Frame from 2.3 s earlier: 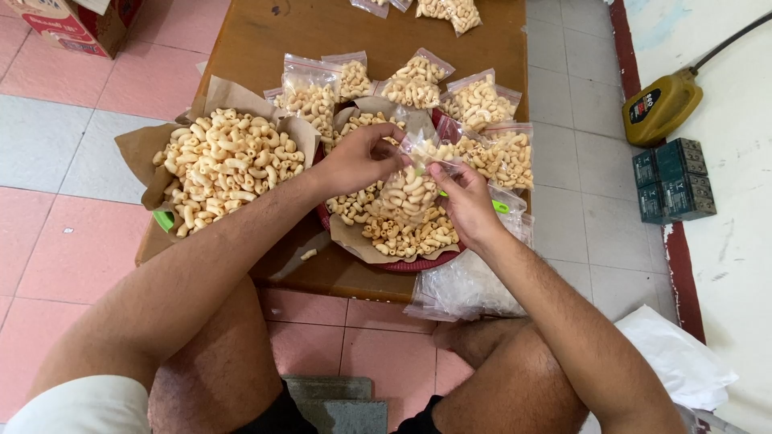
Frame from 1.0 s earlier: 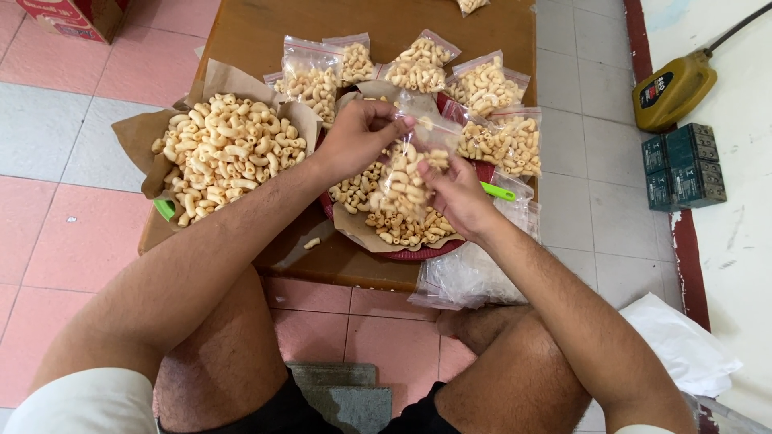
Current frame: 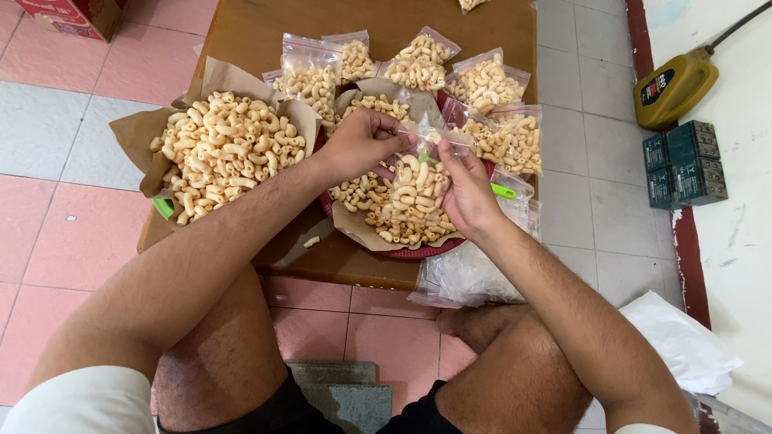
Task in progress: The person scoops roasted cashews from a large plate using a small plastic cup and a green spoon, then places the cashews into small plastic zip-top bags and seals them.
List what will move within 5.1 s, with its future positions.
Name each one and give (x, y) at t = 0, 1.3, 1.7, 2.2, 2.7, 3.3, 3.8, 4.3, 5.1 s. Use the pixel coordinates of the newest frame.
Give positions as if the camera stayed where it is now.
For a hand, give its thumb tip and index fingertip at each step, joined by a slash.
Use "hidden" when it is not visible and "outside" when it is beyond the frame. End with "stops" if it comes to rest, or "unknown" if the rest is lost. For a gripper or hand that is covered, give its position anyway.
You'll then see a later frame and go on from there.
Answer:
filled zip-top snack bag: (420, 181) (406, 169) (406, 176) (404, 179) (408, 174) (398, 142) (402, 144) (409, 188) (407, 160)
left hand: (416, 141)/(415, 145) (415, 145)/(415, 136) (421, 151)/(421, 145) (419, 151)/(421, 145) (414, 151)/(418, 145) (398, 105)/(392, 105) (391, 116)/(394, 113) (426, 155)/(426, 150) (405, 127)/(408, 122)
right hand: (442, 142)/(436, 145) (431, 148)/(432, 138) (429, 153)/(429, 151) (428, 153)/(431, 152) (432, 150)/(432, 150) (450, 132)/(453, 135) (455, 136)/(458, 133) (433, 154)/(434, 152) (462, 160)/(466, 158)

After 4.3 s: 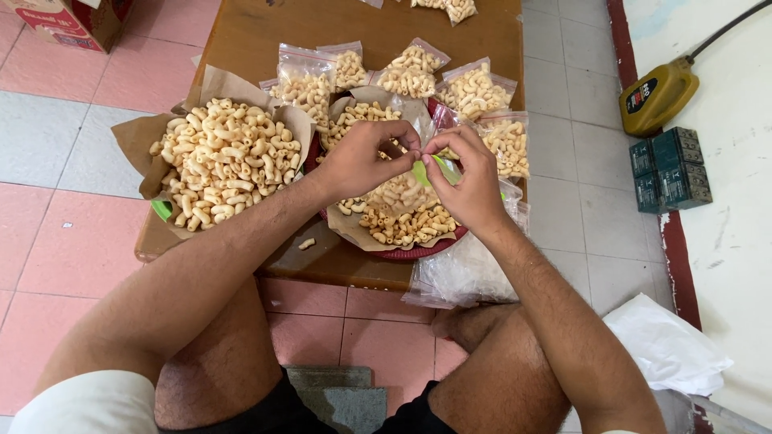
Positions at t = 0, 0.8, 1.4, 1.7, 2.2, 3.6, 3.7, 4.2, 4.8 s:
filled zip-top snack bag: (401, 187) (399, 161) (412, 152) (421, 121) (420, 106) (457, 71) (449, 72) (456, 65) (456, 65)
filled zip-top snack bag: (458, 132) (458, 132) (458, 132) (458, 132) (458, 132) (458, 132) (458, 132) (446, 132) (429, 68)
left hand: (417, 157)/(417, 151) (397, 129)/(399, 125) (385, 117)/(387, 113) (373, 122)/(364, 105) (377, 139)/(374, 135) (383, 145)/(369, 138) (383, 146)/(369, 139) (384, 152)/(370, 143) (372, 151)/(357, 140)
right hand: (424, 155)/(425, 153) (452, 162)/(455, 159) (416, 193)/(418, 163) (434, 151)/(436, 138) (441, 155)/(437, 144) (452, 100)/(465, 84) (459, 96)/(469, 74) (460, 145)/(457, 120) (469, 69)/(482, 55)

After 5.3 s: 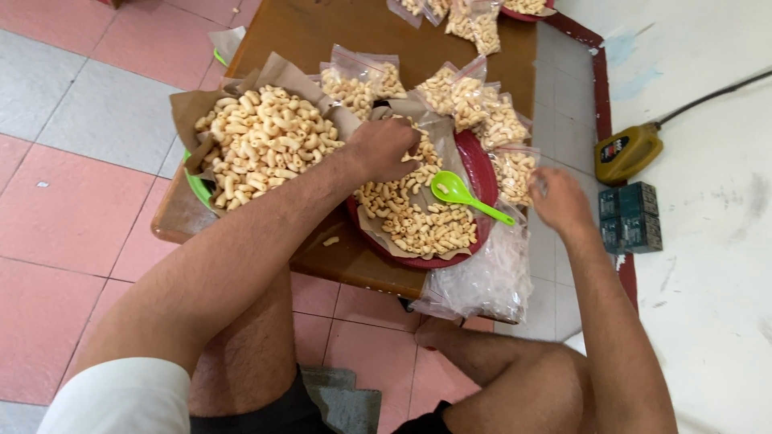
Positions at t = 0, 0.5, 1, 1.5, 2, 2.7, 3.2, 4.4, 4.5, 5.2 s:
clear zip-top bag: hidden (515, 219) (526, 181) (459, 173) (450, 181) (461, 182) (432, 201) (440, 161) (438, 161) (435, 155)
green plastic spoon: (464, 197) (464, 197) (464, 197) (464, 197) (464, 197) (464, 197) (464, 197) (461, 186) (478, 167) (496, 176)
left hand: (418, 165)/(407, 156) (413, 172)/(404, 163) (430, 181)/(424, 163) (457, 154)/(463, 154) (471, 164)/(475, 155) (468, 178)/(465, 164) (468, 191)/(476, 180) (445, 190)/(451, 142) (442, 190)/(447, 141) (436, 188)/(444, 125)
right hand: (532, 185)/(535, 175) (510, 234)/(521, 215) (541, 197)/(549, 174) (489, 178)/(497, 163) (486, 176)/(485, 171) (482, 182)/(483, 182) (478, 187)/(480, 183) (484, 200)/(487, 191) (501, 194)/(498, 177) (525, 192)/(517, 171)

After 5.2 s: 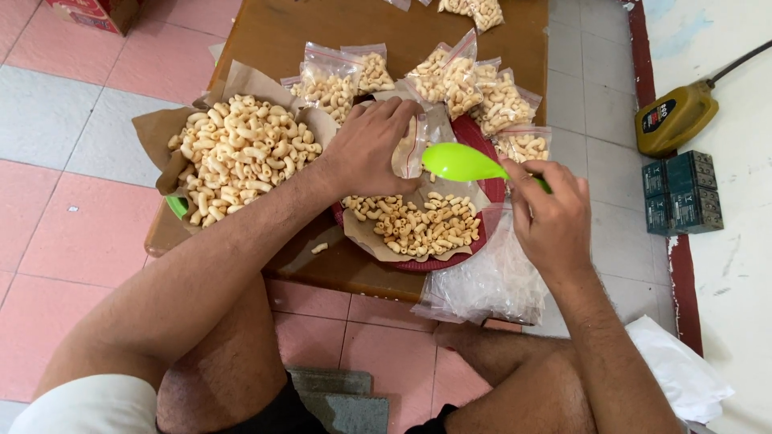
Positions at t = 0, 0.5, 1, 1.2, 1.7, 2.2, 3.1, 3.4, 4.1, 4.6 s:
clear zip-top bag: (410, 149) (412, 167) (426, 210) (430, 198) (404, 128) (384, 115) (399, 122) (407, 146) (424, 153) (420, 143)
green plastic spoon: (480, 166) (454, 176) (455, 195) (447, 189) (458, 134) (388, 164) (477, 161) (452, 193) (462, 174) (499, 154)
left hand: (414, 186)/(417, 115) (420, 202)/(427, 135) (426, 236)/(463, 175) (422, 246)/(467, 150) (402, 150)/(417, 90) (395, 132)/(392, 85) (407, 147)/(404, 98) (408, 164)/(411, 116) (422, 186)/(417, 138) (442, 165)/(433, 120)
right hand: (516, 182)/(503, 159) (489, 193)/(473, 168) (450, 205)/(471, 189) (456, 202)/(482, 199) (489, 163)/(508, 161) (417, 191)/(395, 165) (502, 192)/(491, 167) (486, 204)/(472, 185) (498, 212)/(476, 183) (527, 193)/(517, 161)

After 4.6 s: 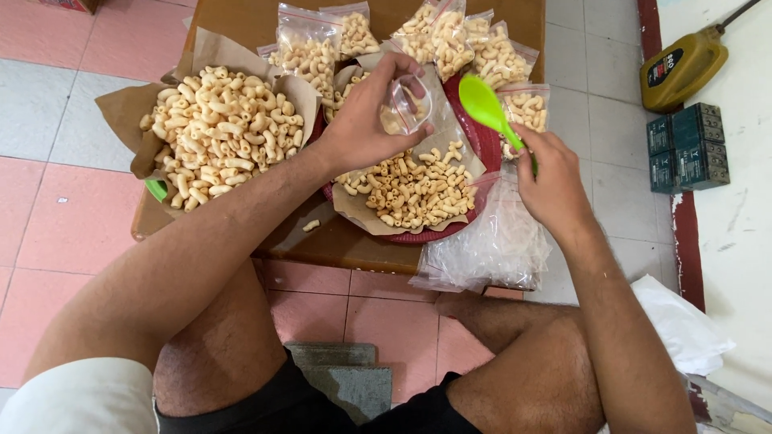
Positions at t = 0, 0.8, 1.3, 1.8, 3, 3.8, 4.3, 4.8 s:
green plastic spoon: (492, 115) (445, 156) (469, 115) (493, 120) (488, 109) (481, 159) (448, 171) (461, 119)
left hand: (430, 128)/(418, 79) (417, 140)/(414, 85) (416, 150)/(407, 96) (423, 139)/(414, 84) (410, 142)/(405, 88) (418, 140)/(411, 88) (414, 152)/(410, 103) (416, 151)/(407, 98)
right hand: (523, 154)/(512, 120) (475, 173)/(458, 157) (509, 153)/(491, 118) (525, 152)/(512, 123) (523, 149)/(508, 117) (520, 166)/(505, 148) (500, 168)/(482, 149) (496, 154)/(482, 123)

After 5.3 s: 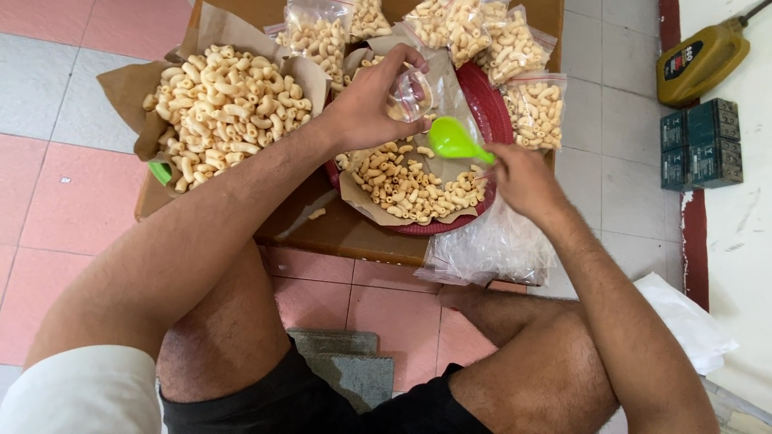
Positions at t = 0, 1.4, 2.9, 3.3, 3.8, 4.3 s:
clear zip-top bag: (410, 95) (414, 99) (407, 96) (409, 95) (408, 85) (399, 79)
green plastic spoon: (463, 143) (511, 97) (477, 94) (500, 92) (396, 156) (444, 117)
left hand: (428, 127)/(421, 73) (430, 131)/(432, 85) (419, 131)/(418, 77) (423, 128)/(424, 77) (426, 116)/(425, 62) (418, 111)/(414, 60)
right hand: (495, 168)/(482, 148) (545, 136)/(536, 102) (514, 139)/(506, 105) (536, 138)/(520, 105) (439, 180)/(410, 159) (481, 149)/(462, 116)

